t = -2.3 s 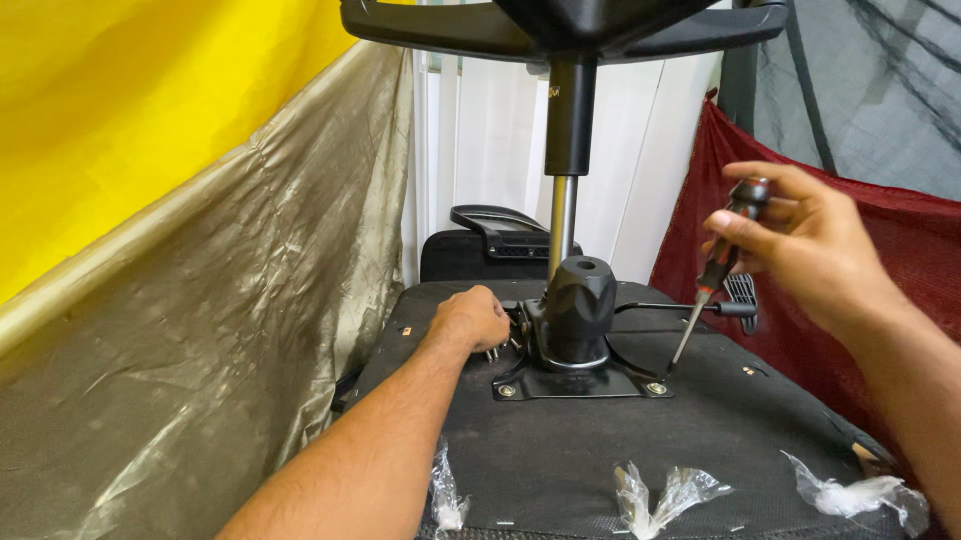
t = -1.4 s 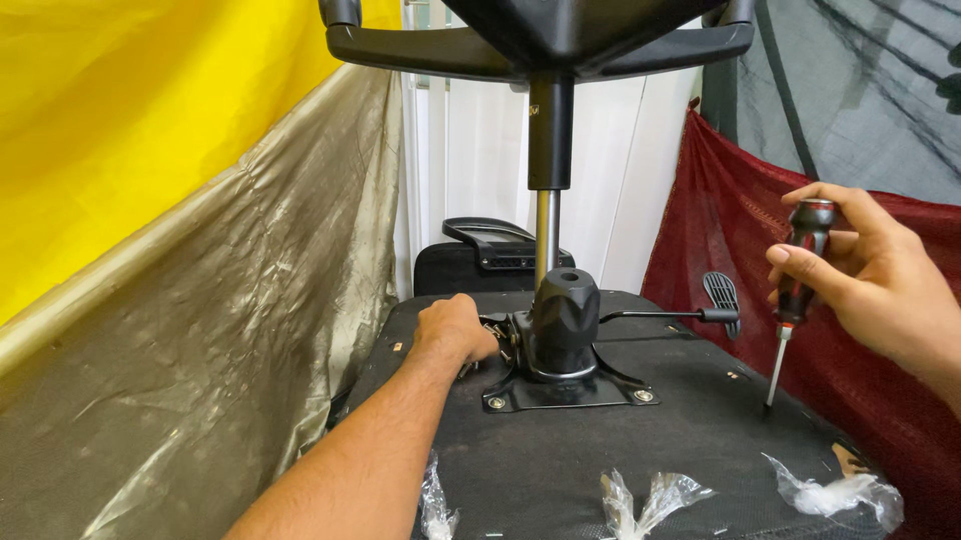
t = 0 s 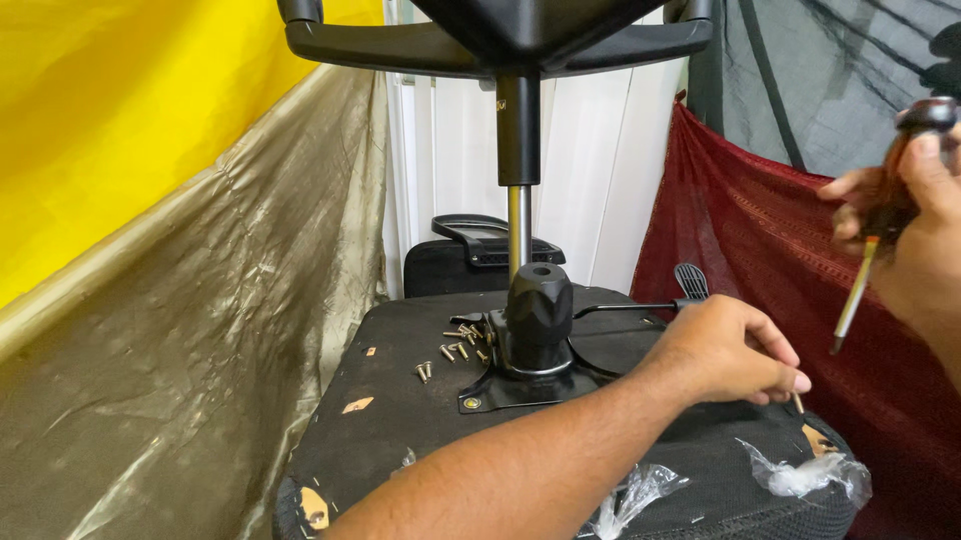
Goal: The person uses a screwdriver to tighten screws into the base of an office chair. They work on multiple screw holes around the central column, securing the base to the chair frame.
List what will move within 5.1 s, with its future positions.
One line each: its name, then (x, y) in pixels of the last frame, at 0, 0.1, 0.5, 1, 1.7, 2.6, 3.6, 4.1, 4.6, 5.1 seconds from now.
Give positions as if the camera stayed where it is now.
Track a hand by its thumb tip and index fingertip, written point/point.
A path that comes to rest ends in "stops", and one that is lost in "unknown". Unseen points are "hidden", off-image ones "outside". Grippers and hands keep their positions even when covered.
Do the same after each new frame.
red and black handled screwdriver: (881, 225) (919, 219) (897, 237) (865, 274) (865, 319) (883, 268) (859, 283) (839, 281) (835, 284) (846, 280)
metal screw: (797, 402) (800, 420) (777, 408) (816, 437) (813, 422) (821, 416) (818, 419) hidden hidden hidden
left hand: (817, 384)/(798, 370) (807, 407)/(795, 391) (779, 410)/(788, 387) (815, 439)/(820, 415) (805, 420)/(823, 398) (826, 426)/(821, 393) (832, 426)/(818, 401) (876, 424)/(843, 448) (881, 431)/(834, 441) (865, 436)/(832, 435)
right hand: (899, 165)/(871, 159) (920, 151)/(847, 167) (928, 169)/(893, 151) (886, 189)/(859, 163) (868, 237)/(836, 239) (920, 185)/(902, 168) (855, 226)/(888, 147) (849, 215)/(835, 156) (854, 205)/(816, 160) (879, 202)/(836, 155)

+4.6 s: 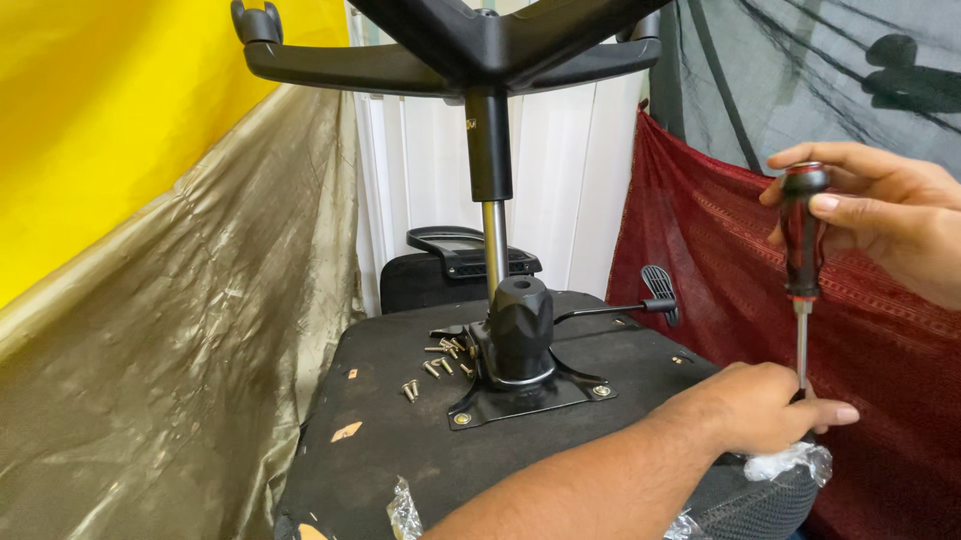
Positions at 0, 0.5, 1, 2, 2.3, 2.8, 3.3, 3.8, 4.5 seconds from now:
red and black handled screwdriver: (803, 279) (814, 275) (824, 277) (830, 281) (822, 274) (830, 273) (830, 272) (833, 275) (834, 279)
left hand: (855, 419)/(812, 431) (840, 425)/(810, 424) (835, 428)/(812, 420) (815, 425)/(813, 405) (817, 427)/(778, 404) (814, 424)/(782, 402) (819, 424)/(781, 399) (827, 428)/(781, 392) (827, 426)/(795, 398)
right hand: (817, 203)/(779, 162) (840, 200)/(797, 156) (840, 203)/(819, 161) (815, 233)/(820, 172) (842, 205)/(815, 152) (850, 205)/(825, 155) (853, 201)/(823, 151) (845, 203)/(829, 166) (852, 225)/(824, 159)

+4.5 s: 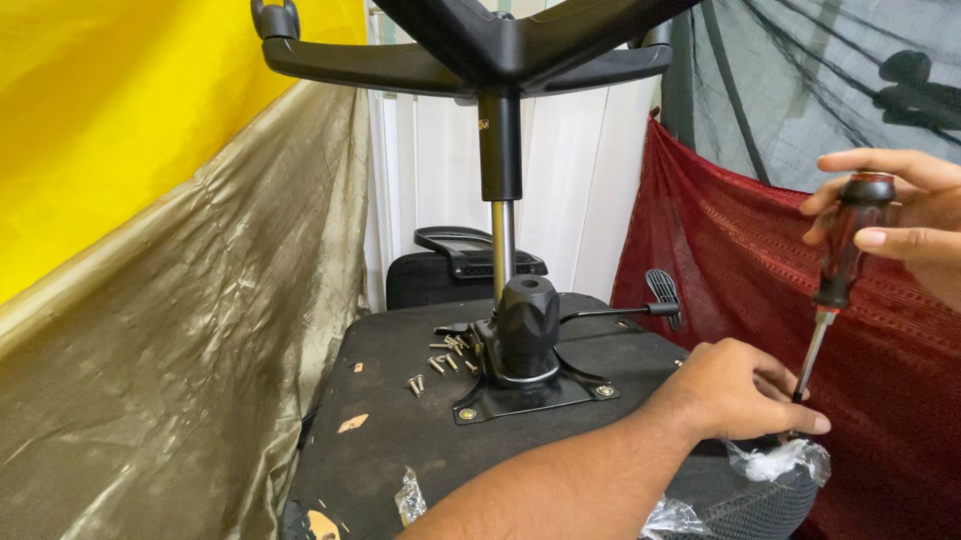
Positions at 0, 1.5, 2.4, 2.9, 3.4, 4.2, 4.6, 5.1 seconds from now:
left hand: (822, 429)/(792, 402) (823, 438)/(798, 402) (818, 427)/(787, 383) (818, 424)/(805, 383) (800, 415)/(817, 382) (805, 417)/(824, 388) (808, 430)/(786, 395) (818, 432)/(795, 399)
right hand: (854, 234)/(829, 168) (855, 240)/(840, 175) (864, 235)/(849, 192) (862, 240)/(849, 177) (871, 234)/(855, 176) (851, 234)/(848, 192) (868, 226)/(842, 174) (867, 234)/(836, 171)

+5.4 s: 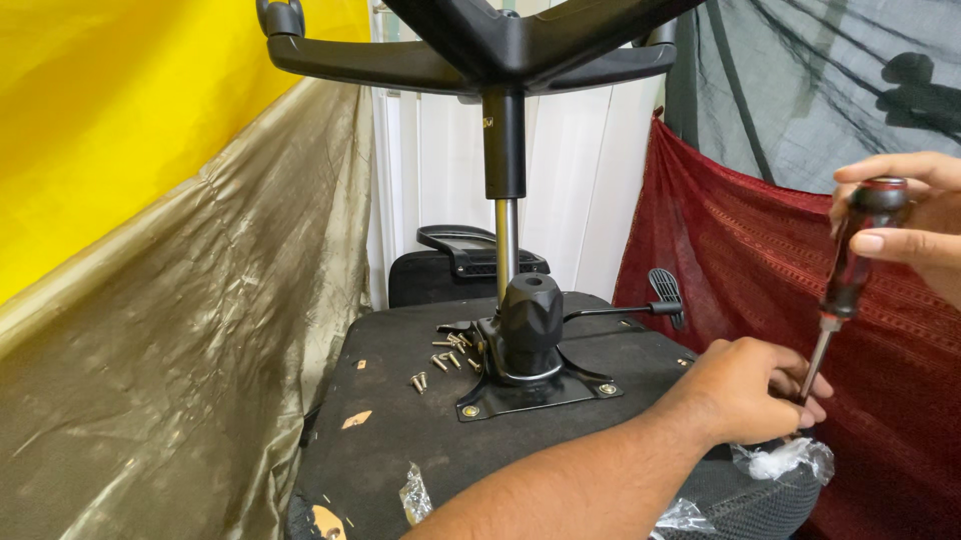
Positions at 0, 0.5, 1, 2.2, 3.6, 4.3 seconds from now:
left hand: (813, 418)/(823, 397) (817, 431)/(793, 391) (812, 439)/(803, 389) (805, 434)/(803, 396) (800, 424)/(822, 369) (815, 431)/(832, 389)
right hand: (856, 239)/(853, 187) (875, 234)/(855, 170) (874, 237)/(854, 174) (874, 244)/(858, 184) (860, 241)/(856, 208) (859, 228)/(853, 202)

